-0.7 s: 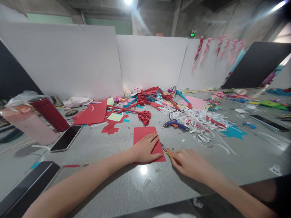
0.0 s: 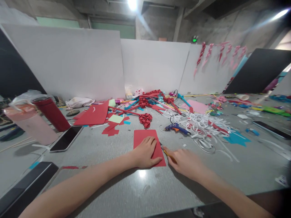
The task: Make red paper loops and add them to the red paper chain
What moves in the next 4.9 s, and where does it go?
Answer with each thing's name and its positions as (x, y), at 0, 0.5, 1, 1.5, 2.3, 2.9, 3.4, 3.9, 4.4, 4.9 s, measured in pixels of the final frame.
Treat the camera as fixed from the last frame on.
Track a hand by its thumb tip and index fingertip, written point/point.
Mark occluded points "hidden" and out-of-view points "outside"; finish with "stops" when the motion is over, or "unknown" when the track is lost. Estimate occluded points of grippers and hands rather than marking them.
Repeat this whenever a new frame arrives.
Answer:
yellow utility knife: (167, 153) (168, 152) (165, 148) (164, 143) (166, 153) (166, 160) (165, 157) (180, 147) (184, 143) (188, 142)
red paper strip: hidden hidden hidden hidden (156, 149) (155, 149) (155, 152) (158, 150) (126, 133) (104, 133)
left hand: (163, 160)/(160, 145) (162, 160)/(162, 142) (162, 160)/(160, 142) (162, 160)/(160, 142) (147, 147)/(155, 138) (145, 150)/(155, 139) (147, 146)/(154, 138) (155, 150)/(161, 144) (126, 128)/(124, 130) (148, 150)/(149, 148)
right hand: (170, 157)/(164, 149) (171, 156)/(165, 149) (170, 153)/(164, 146) (167, 148)/(163, 141) (166, 157)/(165, 155) (161, 163)/(162, 153) (167, 158)/(165, 159) (170, 150)/(174, 153) (177, 145)/(181, 146) (187, 144)/(189, 140)

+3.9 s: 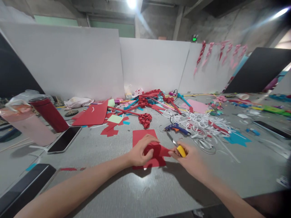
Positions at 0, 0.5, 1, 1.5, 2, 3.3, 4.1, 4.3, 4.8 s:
yellow utility knife: (180, 150) (184, 145) (189, 144) (209, 148) stops
red paper sheet: (147, 147) (147, 147) (147, 147) (149, 147) (149, 146) (163, 133) stops
red paper strip: (157, 151) (125, 134) (103, 134) stops
left hand: (154, 151)/(160, 144) (125, 128)/(124, 131) (147, 151)/(149, 149) (150, 160)/(153, 159) (151, 160)/(152, 159) (152, 127)/(156, 123) stops
right hand: (169, 151)/(174, 154) (177, 146)/(181, 147) (188, 144)/(189, 141) (162, 138)/(160, 134) (155, 140)/(158, 141) (178, 125)/(179, 117) (176, 128)/(177, 137) (176, 128)/(179, 138) (174, 129)/(184, 139)

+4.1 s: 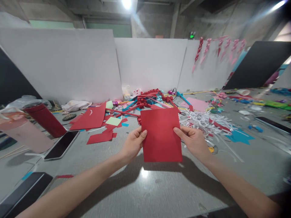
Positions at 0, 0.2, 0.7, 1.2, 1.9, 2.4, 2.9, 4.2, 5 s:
red paper sheet: (161, 135) (161, 135) (161, 136) (161, 138) (162, 144) (161, 150) (153, 170) (152, 132) (154, 131)
left hand: (150, 130)/(153, 126) (150, 131)/(153, 126) (150, 131)/(154, 126) (147, 129)/(152, 129) (148, 130)/(149, 125) (146, 131)/(147, 133) (149, 139)/(154, 141) (145, 129)/(148, 128) (145, 129)/(148, 128)
right hand: (175, 129)/(177, 138) (175, 129)/(179, 139) (173, 130)/(184, 140) (172, 132)/(181, 141) (174, 131)/(172, 126) (178, 130)/(174, 131) (161, 152)/(156, 153) (167, 128)/(162, 128) (167, 128)/(164, 127)

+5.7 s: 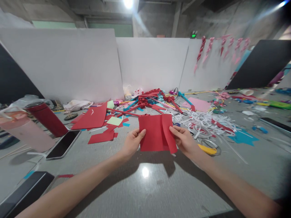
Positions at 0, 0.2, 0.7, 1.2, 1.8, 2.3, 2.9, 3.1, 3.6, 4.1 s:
red paper sheet: (156, 133) (157, 134) (157, 135) (157, 139) (154, 157) (152, 177) (142, 151) (143, 150) (145, 150) (145, 160)
left hand: (148, 130)/(150, 130) (148, 131)/(151, 130) (149, 131)/(152, 130) (148, 130)/(150, 128) (142, 123)/(147, 136) (154, 143)/(151, 150) (141, 127)/(139, 132) (141, 127)/(139, 132) (142, 128)/(140, 132) (147, 142)/(146, 142)
right hand: (170, 128)/(167, 129) (172, 127)/(170, 131) (170, 128)/(166, 127) (168, 130)/(165, 129) (161, 142)/(158, 143) (155, 155)/(155, 159) (160, 148)/(159, 155) (161, 148)/(159, 151) (161, 143)/(161, 149) (158, 148)/(161, 156)

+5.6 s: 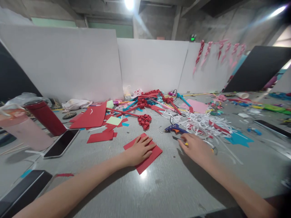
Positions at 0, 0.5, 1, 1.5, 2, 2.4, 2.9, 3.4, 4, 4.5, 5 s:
yellow utility knife: (187, 144) (185, 155) (171, 175) (176, 166) (170, 167) (174, 164) (174, 164) (174, 164) (176, 162) (176, 161) (176, 159)
left hand: (152, 152)/(157, 146) (154, 160)/(160, 151) (150, 155)/(161, 151) (155, 159)/(164, 153) (157, 160)/(164, 152) (155, 157)/(161, 151) (156, 153)/(157, 144) (155, 153)/(155, 141) (157, 156)/(156, 142) (158, 156)/(162, 148) (158, 156)/(162, 148)
right hand: (180, 141)/(181, 141) (186, 158)/(185, 156) (172, 179)/(171, 178) (176, 169)/(178, 171) (171, 170)/(174, 171) (173, 166)/(178, 169) (173, 166)/(179, 169) (174, 166)/(179, 169) (174, 163)/(181, 168) (174, 163)/(179, 165) (175, 160)/(179, 163)

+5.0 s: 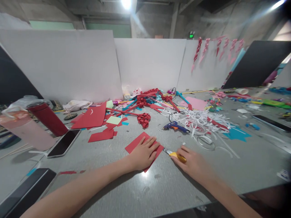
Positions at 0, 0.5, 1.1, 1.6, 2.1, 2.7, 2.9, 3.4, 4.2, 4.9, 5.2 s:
yellow utility knife: (175, 155) (173, 153) (175, 161) (174, 163) (178, 172) (177, 171) (176, 169) (174, 166) (171, 160) (167, 152) (165, 147)
left hand: (157, 153)/(161, 145) (157, 152)/(161, 144) (154, 153)/(160, 151) (158, 155)/(155, 140) (160, 161)/(158, 142) (160, 162)/(156, 140) (160, 163)/(156, 140) (156, 154)/(155, 140) (156, 154)/(157, 141) (156, 154)/(157, 141) (155, 153)/(156, 139)
right hand: (174, 156)/(178, 159) (173, 155)/(177, 156) (175, 163)/(179, 163) (174, 165)/(177, 165) (177, 176)/(181, 175) (176, 174)/(181, 174) (175, 171)/(179, 172) (174, 169)/(178, 168) (171, 161)/(175, 162) (167, 153)/(171, 154) (163, 148)/(167, 149)

